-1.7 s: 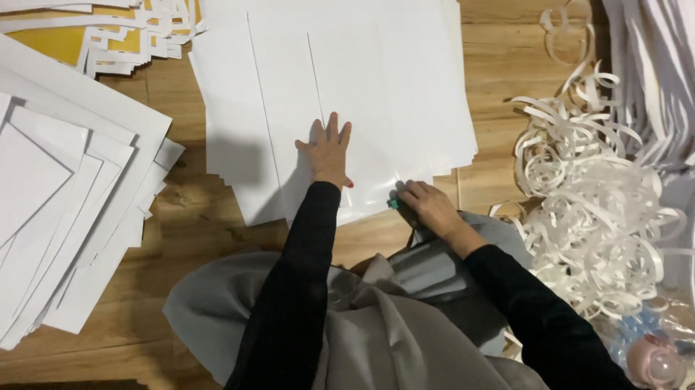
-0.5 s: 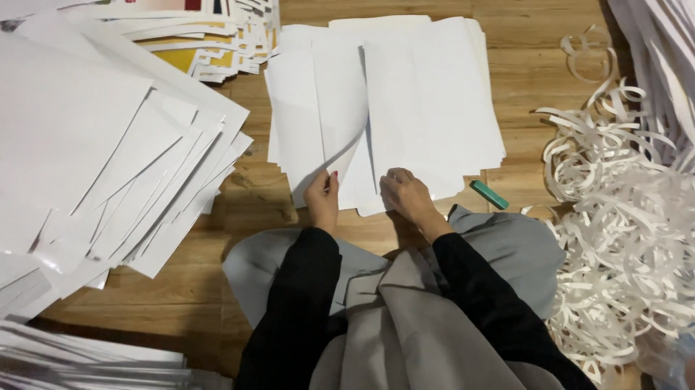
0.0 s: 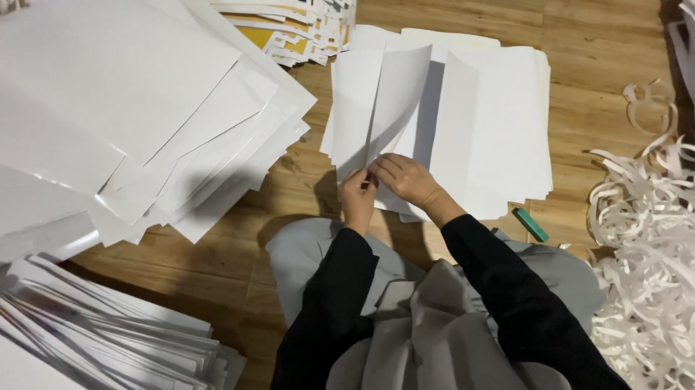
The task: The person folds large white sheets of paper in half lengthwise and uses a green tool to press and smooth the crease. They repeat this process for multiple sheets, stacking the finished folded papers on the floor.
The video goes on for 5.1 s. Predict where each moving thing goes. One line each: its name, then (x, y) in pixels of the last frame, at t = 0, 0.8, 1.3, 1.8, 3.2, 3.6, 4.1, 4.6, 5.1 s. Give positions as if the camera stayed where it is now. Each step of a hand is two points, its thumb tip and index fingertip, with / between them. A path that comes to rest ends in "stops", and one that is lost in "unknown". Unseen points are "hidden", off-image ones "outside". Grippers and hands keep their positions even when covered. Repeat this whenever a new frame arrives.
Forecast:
large white paper sheet: (421, 128) (407, 130) (403, 131) (403, 132) (423, 128) (463, 125) (441, 124) (440, 115) (438, 116)
left hand: (373, 177)/(375, 170) (383, 174)/(385, 176) (382, 172)/(384, 174) (385, 172)/(387, 173) (351, 170)/(349, 169) (410, 195)/(407, 187) (396, 144)/(394, 122) (414, 143)/(413, 114) (427, 143)/(421, 114)
right hand: (375, 170)/(376, 169) (374, 169)/(379, 168) (373, 169)/(378, 167) (375, 165)/(378, 164) outside (475, 154)/(488, 135) (456, 145)/(467, 125) (441, 142)/(440, 119) (442, 142)/(435, 123)

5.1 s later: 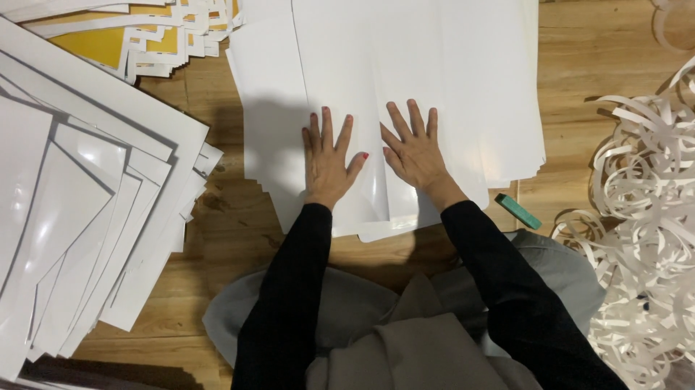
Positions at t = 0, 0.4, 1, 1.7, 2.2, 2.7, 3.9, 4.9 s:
green lighter-shaped tool: (518, 211) (518, 211) (518, 211) (518, 211) (518, 211) (518, 211) (363, 15) (551, 187)
large white paper sheet: (375, 112) (374, 111) (375, 110) (375, 103) (369, 97) (382, 112) (359, 105) (379, 119)
left hand: (367, 152)/(350, 115) (380, 155)/(368, 117) (383, 157)/(369, 118) (380, 159)/(368, 117) (374, 150)/(363, 111) (377, 162)/(375, 129) (339, 195)/(334, 162) (352, 208)/(340, 179)
right hand: (385, 147)/(374, 120) (386, 147)/(375, 121) (390, 187)/(386, 152) (376, 157)/(371, 126) (357, 59)/(355, 24) (405, 257)/(402, 235) (374, 26)/(364, 9) (477, 194)/(480, 188)

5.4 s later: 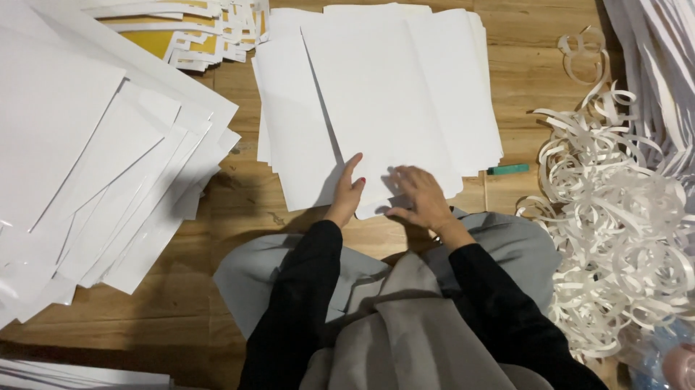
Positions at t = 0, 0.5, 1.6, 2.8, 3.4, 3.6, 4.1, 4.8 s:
large white paper sheet: (375, 110) (380, 107) (377, 102) (380, 99) (386, 98) (386, 100) (382, 97) (372, 94)
left hand: (362, 181)/(359, 154) (354, 185)/(357, 161) (351, 189)/(353, 165) (357, 192)/(362, 168) (375, 199)/(373, 173) (384, 205)/(373, 172) (367, 192)/(371, 189) (378, 184)/(367, 177)
right hand: (391, 202)/(393, 176) (375, 199)/(376, 187) (366, 201)/(360, 196) (438, 176)/(449, 170) (453, 161)/(462, 163) (450, 158)/(456, 161) (407, 194)/(413, 179) (407, 175)/(412, 167)

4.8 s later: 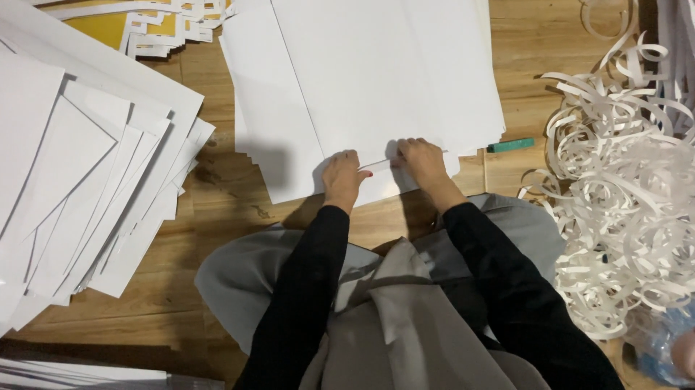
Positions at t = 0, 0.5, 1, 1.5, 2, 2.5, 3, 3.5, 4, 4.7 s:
green lighter-shaped tool: (510, 145) (510, 145) (510, 145) (499, 146) (373, 169) (398, 153) (355, 183) (451, 147) (359, 142) (335, 65)
large white paper sheet: (356, 74) (356, 75) (371, 77) (367, 73) (365, 74) (364, 76) (366, 86) (361, 94) (336, 81) (338, 76)
left hand: (368, 173)/(356, 166) (342, 186)/(327, 169) (341, 189)/(329, 172) (349, 184)/(342, 176) (347, 184)/(343, 141) (348, 184)/(346, 140) (345, 184)/(346, 142) (364, 193)/(378, 171) (354, 185)/(339, 144) (344, 178)/(338, 139)
right hand: (399, 161)/(404, 153) (426, 154)/(439, 142) (465, 147)/(462, 135) (513, 155)/(511, 143) (385, 177)/(379, 166) (402, 170)/(401, 156) (371, 203)/(371, 179) (451, 153)/(457, 142) (371, 139)/(363, 137) (347, 68)/(344, 66)

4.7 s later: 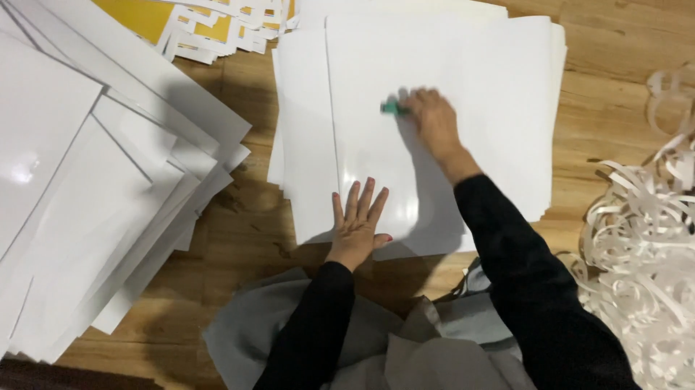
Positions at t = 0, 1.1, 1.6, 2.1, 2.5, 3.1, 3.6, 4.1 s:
green lighter-shaped tool: (395, 108) (449, 38) (477, 220) (505, 285) (542, 274) (553, 246) (535, 248) (535, 248)
large white paper sheet: (400, 125) (396, 127) (419, 147) (391, 150) outside (20, 170) stops
large white paper sheet: (505, 125) (505, 125) (505, 125) (505, 125) (505, 125) (505, 125) (505, 125) (403, 119)
left hand: (383, 234)/(385, 191) (391, 234)/(384, 190) (398, 249)/(370, 196) (344, 226)/(337, 208) outside (312, 231)/(253, 220) (429, 256)/(423, 217) (404, 261)/(412, 225)
right hand: (408, 115)/(405, 112) (459, 50)/(457, 36) (486, 227)/(489, 223) (507, 293)/(515, 283) (538, 282)/(550, 276) (548, 256)/(558, 253) (498, 238)/(501, 233) (498, 239)/(498, 241)

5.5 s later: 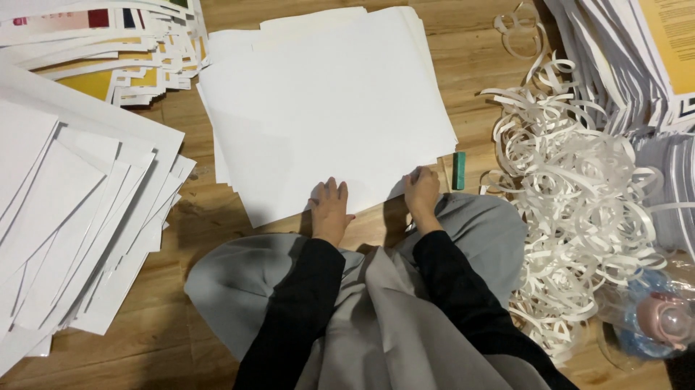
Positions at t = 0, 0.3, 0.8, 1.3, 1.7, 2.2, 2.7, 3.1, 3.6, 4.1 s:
large white paper sheet: (324, 114) (327, 113) (326, 115) (322, 113) (326, 121) (324, 122) (320, 128) (316, 133) stops
left hand: (352, 217)/(343, 185) (352, 218)/(343, 187) (345, 207)/(334, 179) (349, 178)/(343, 158) (345, 170)/(339, 164) (345, 148)/(343, 155) (353, 146)/(352, 156) (351, 141)/(337, 154) (353, 146)/(342, 155) (355, 147)/(345, 158)
right hand: (409, 177)/(417, 174) (405, 178)/(420, 172) (424, 143)/(448, 130) (428, 143)/(453, 135) (444, 136)/(454, 137) (428, 152)/(428, 139) (347, 105)/(346, 81) (341, 79)/(345, 52) (335, 78)/(338, 48) (355, 125)/(348, 96)

